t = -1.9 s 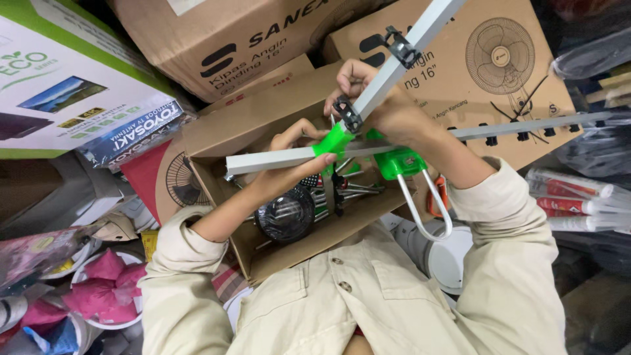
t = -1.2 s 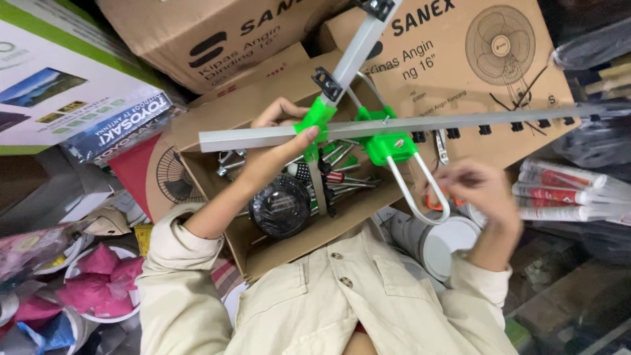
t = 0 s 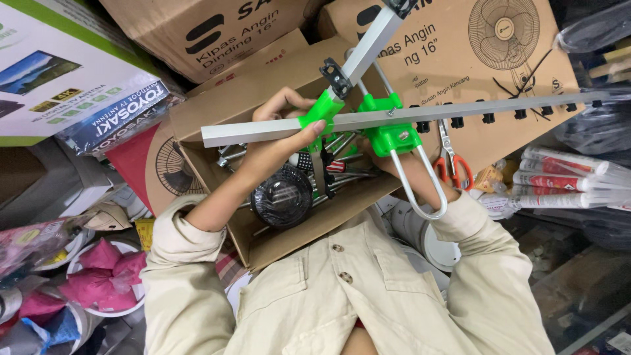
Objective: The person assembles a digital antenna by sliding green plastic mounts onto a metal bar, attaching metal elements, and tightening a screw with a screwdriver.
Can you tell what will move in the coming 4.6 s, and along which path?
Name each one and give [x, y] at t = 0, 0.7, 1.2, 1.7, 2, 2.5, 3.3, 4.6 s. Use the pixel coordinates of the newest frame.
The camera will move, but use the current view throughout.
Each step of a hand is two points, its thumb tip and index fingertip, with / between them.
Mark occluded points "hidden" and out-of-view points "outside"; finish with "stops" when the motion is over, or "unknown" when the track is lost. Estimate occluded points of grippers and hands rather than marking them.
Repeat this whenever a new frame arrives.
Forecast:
short metal bar with black clips: [396, 8] [393, 7] [393, 4] [400, 8] [391, 13] outside [461, 36] [450, 11]
left hand: [320, 126]/[312, 110] [320, 125]/[312, 109] [319, 124]/[310, 109] [319, 129]/[311, 108] [312, 122]/[321, 110] [308, 119]/[323, 115] [319, 133]/[327, 116] [317, 128]/[325, 112]
right hand: [357, 140]/[356, 118] [364, 148]/[363, 132] [388, 161]/[379, 151] [415, 94]/[416, 44] [351, 83]/[338, 63] [429, 22]/[405, 21] [375, 42]/[391, 26] [380, 58]/[388, 61]

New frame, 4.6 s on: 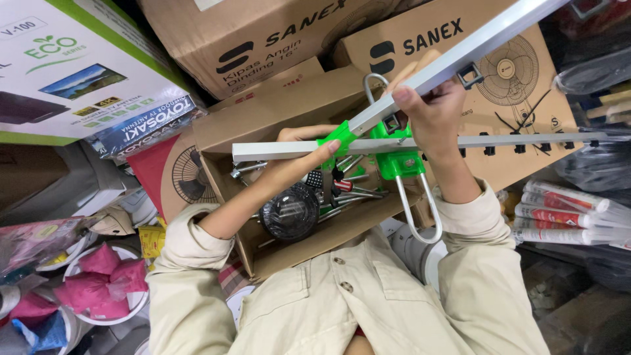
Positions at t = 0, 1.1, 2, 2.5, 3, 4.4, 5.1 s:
short metal bar with black clips: [463, 53] [475, 75] [477, 131] [478, 127] [465, 97] [406, 48] [415, 56]
left hand: [336, 146]/[343, 132] [338, 149]/[356, 141] [338, 146]/[354, 145] [340, 143]/[353, 144] [341, 143]/[352, 149] [343, 150]/[343, 141] [340, 150]/[343, 142]
right hand: [399, 88]/[405, 91] [402, 123]/[413, 99] [391, 147]/[408, 120] [403, 144]/[412, 120] [412, 125]/[409, 107] [364, 96]/[369, 90] [366, 111]/[374, 93]

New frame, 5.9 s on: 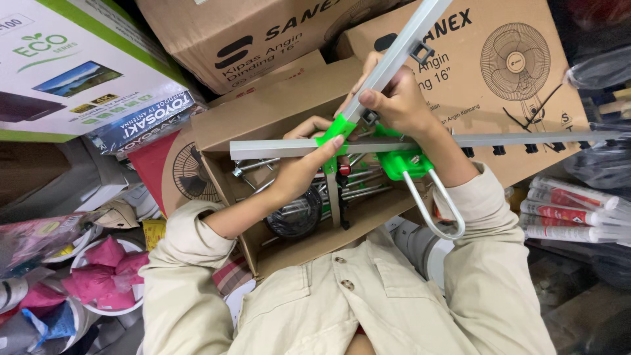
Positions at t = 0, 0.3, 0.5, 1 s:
left hand: [340, 142]/[343, 136] [340, 143]/[344, 137] [340, 138]/[342, 131] [332, 139]/[326, 135]
right hand: [365, 97]/[371, 87] [361, 141]/[354, 98] [351, 134]/[353, 96] [418, 135]/[424, 90]

